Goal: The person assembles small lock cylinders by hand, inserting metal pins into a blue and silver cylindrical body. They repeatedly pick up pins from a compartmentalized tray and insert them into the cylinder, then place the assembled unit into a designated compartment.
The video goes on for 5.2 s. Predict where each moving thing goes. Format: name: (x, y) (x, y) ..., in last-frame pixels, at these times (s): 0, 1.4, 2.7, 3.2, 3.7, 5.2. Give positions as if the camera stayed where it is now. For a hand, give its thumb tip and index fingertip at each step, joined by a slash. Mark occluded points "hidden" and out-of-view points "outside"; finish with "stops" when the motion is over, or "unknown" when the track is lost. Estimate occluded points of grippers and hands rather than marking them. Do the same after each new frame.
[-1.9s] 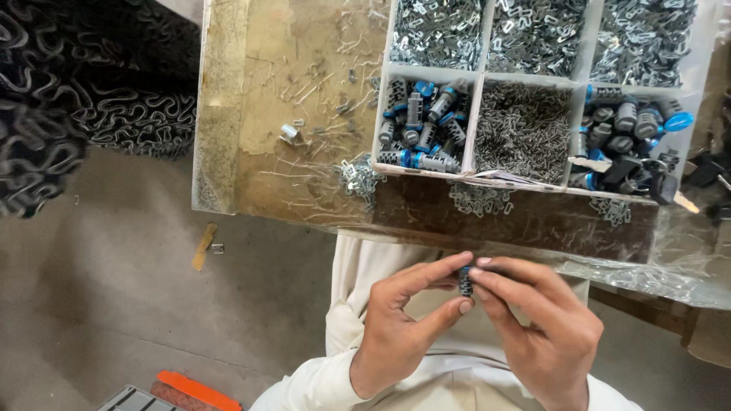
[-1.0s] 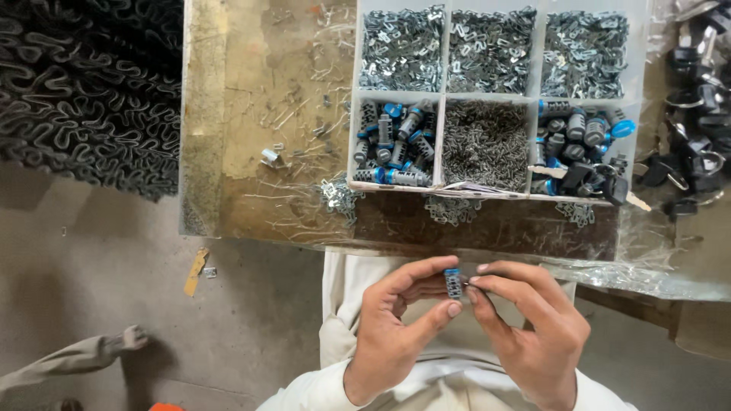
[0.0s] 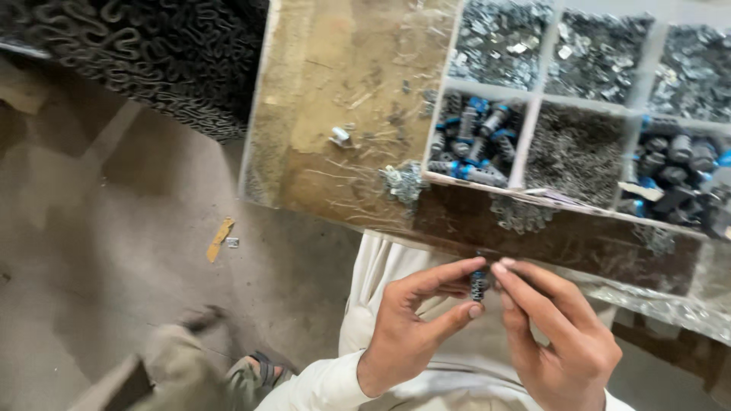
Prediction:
blue and silver lock cylinder: (477, 285) (445, 267) (439, 257) (471, 277) (486, 285) (521, 303)
left hand: (481, 313)/(480, 261) (448, 293)/(443, 243) (444, 282)/(435, 237) (474, 302)/(470, 254) (487, 308)/(488, 256) (523, 330)/(520, 284)
right hand: (509, 286)/(504, 264) (470, 277)/(476, 261) (463, 249)/(464, 216) (489, 290)/(497, 271) (498, 299)/(506, 284) (632, 286)/(654, 261)

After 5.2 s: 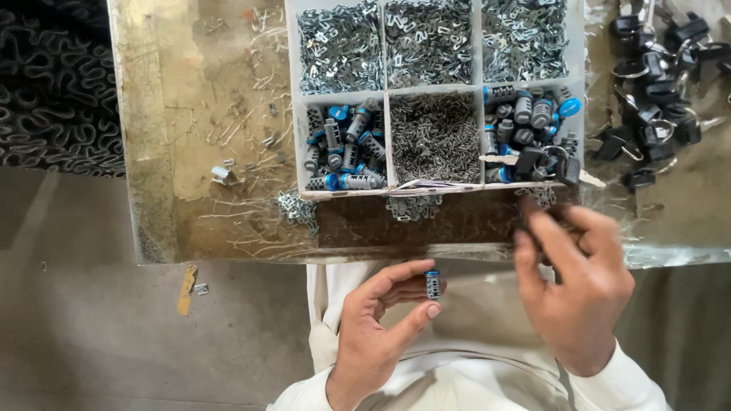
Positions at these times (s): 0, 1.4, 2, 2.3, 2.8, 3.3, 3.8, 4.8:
bunch of black-headed keys: (545, 167) (545, 167) (545, 167) (545, 167) (545, 167) (583, 179) (494, 282) (465, 295)
left hand: (437, 310)/(430, 265) (436, 309)/(426, 261) (437, 308)/(429, 259) (433, 304)/(434, 256) (434, 306)/(435, 277) (428, 311)/(426, 283) (429, 308)/(428, 277) (429, 304)/(434, 281)
right hand: (526, 239)/(534, 212) (457, 293)/(464, 275) (452, 297)/(447, 279) (457, 284)/(458, 260) (457, 297)/(463, 273) (585, 183)/(591, 172) (491, 278)/(490, 260) (460, 296)/(466, 274)

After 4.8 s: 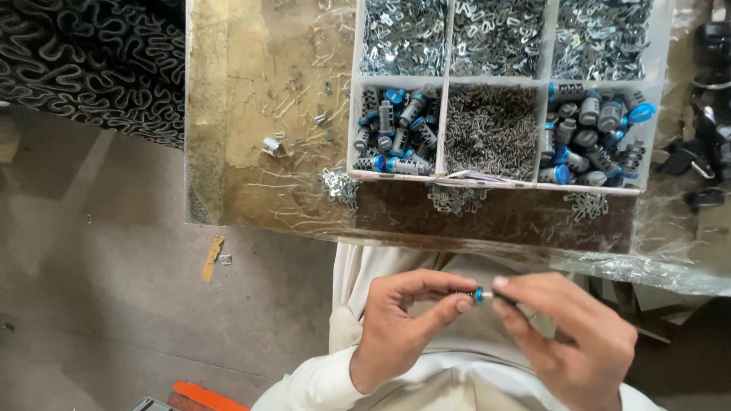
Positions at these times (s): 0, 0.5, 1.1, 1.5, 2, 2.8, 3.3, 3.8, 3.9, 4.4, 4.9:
bunch of black-headed keys: (505, 299) (509, 293) (498, 299) (503, 297) (486, 260) hidden hidden hidden hidden hidden hidden
blue and silver lock cylinder: hidden hidden hidden hidden hidden (416, 152) (496, 241) (504, 105) (499, 113) (508, 126) (506, 127)
left hand: (467, 302)/(475, 281) (460, 303)/(465, 276) (452, 298)/(457, 279) (462, 312)/(462, 284) (406, 149)/(405, 120) (425, 159)/(424, 135) (488, 262)/(495, 207) (491, 138)/(518, 78) (482, 135)/(518, 84) (487, 159)/(519, 101) (491, 162)/(516, 101)
right hand: (501, 299)/(510, 278) (498, 295)/(511, 271) (493, 306)/(502, 287) (493, 302)/(498, 274) (466, 349)/(457, 332) (519, 269)/(526, 237) (507, 257)/(515, 238) (507, 155)/(516, 121) (507, 162)/(514, 133) (523, 164)/(531, 138) (535, 148)/(543, 135)

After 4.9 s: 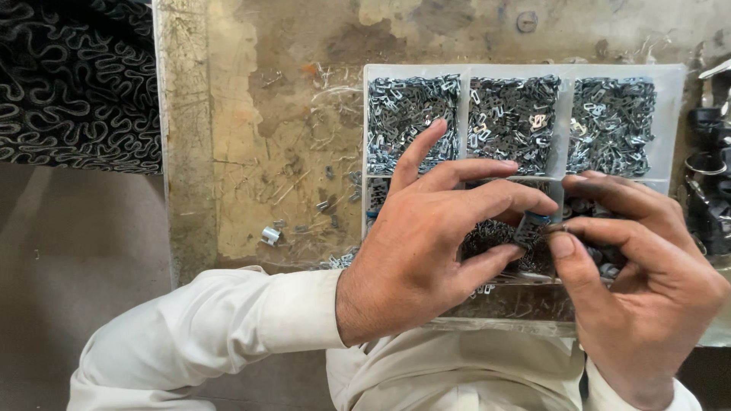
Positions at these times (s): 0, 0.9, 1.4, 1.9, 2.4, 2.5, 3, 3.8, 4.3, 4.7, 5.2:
right hand: (558, 235)/(568, 222) (545, 238)/(561, 231) (542, 243)/(553, 228) (540, 242)/(555, 226) (539, 240)/(552, 231) (539, 242)/(552, 233) (536, 246)/(550, 233) (539, 245)/(554, 233) (530, 249)/(547, 233) (528, 246)/(547, 231) (552, 238)/(562, 237)

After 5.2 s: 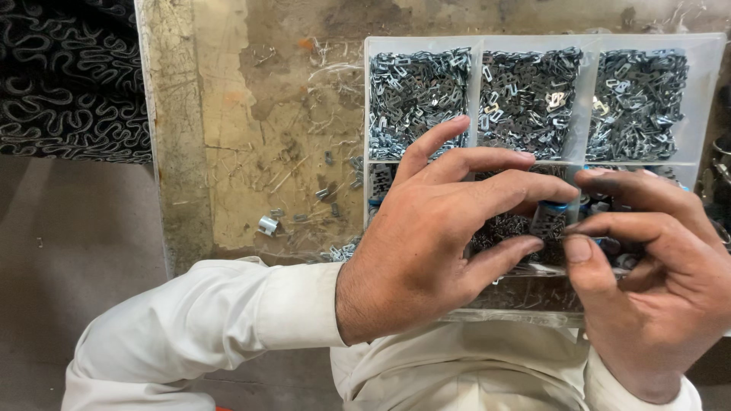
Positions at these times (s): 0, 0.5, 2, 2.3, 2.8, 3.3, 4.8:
left hand: (536, 252)/(565, 194) (536, 244)/(569, 189) (536, 252)/(568, 194) (533, 258)/(565, 204) (535, 262)/(571, 212) (534, 255)/(572, 201) (531, 242)/(567, 188)
right hand: (570, 231)/(581, 231) (555, 234)/(566, 212) (564, 234)/(578, 223) (573, 241)/(580, 232) (578, 235)/(579, 231) (565, 236)/(580, 231) (579, 229)/(583, 216)

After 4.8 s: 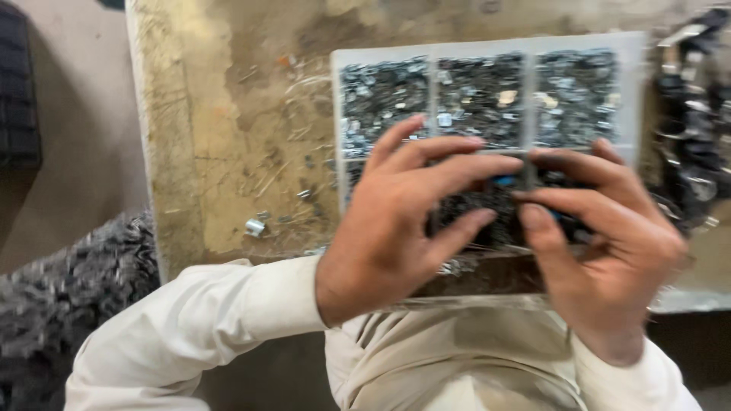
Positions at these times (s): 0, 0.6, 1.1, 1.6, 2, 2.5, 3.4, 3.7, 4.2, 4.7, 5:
blue and silver lock cylinder: (500, 192) (501, 381) (495, 371) (489, 370) (474, 352) (360, 325) (444, 328) (464, 337) (467, 336) (466, 340) (458, 333)
bunch of black-headed keys: hidden (673, 131) outside (617, 251) stops
left hand: (484, 218)/(506, 165) (505, 407)/(502, 360) (500, 399)/(494, 350) (494, 399)/(486, 349) (483, 380)/(472, 327) (374, 343)/(355, 305) (456, 352)/(438, 304) (472, 365)/(460, 313) (470, 361)/(467, 314) (473, 362)/(464, 313) (466, 357)/(456, 308)
right hand: (525, 204)/(528, 193) (652, 132)/(688, 97) outside (586, 239)/(604, 221) (597, 318)/(598, 300) (374, 318)/(349, 290) (470, 336)/(469, 324) (489, 337)/(496, 321) (480, 336)/(481, 322) (492, 314)/(496, 301) (498, 291)/(500, 280)

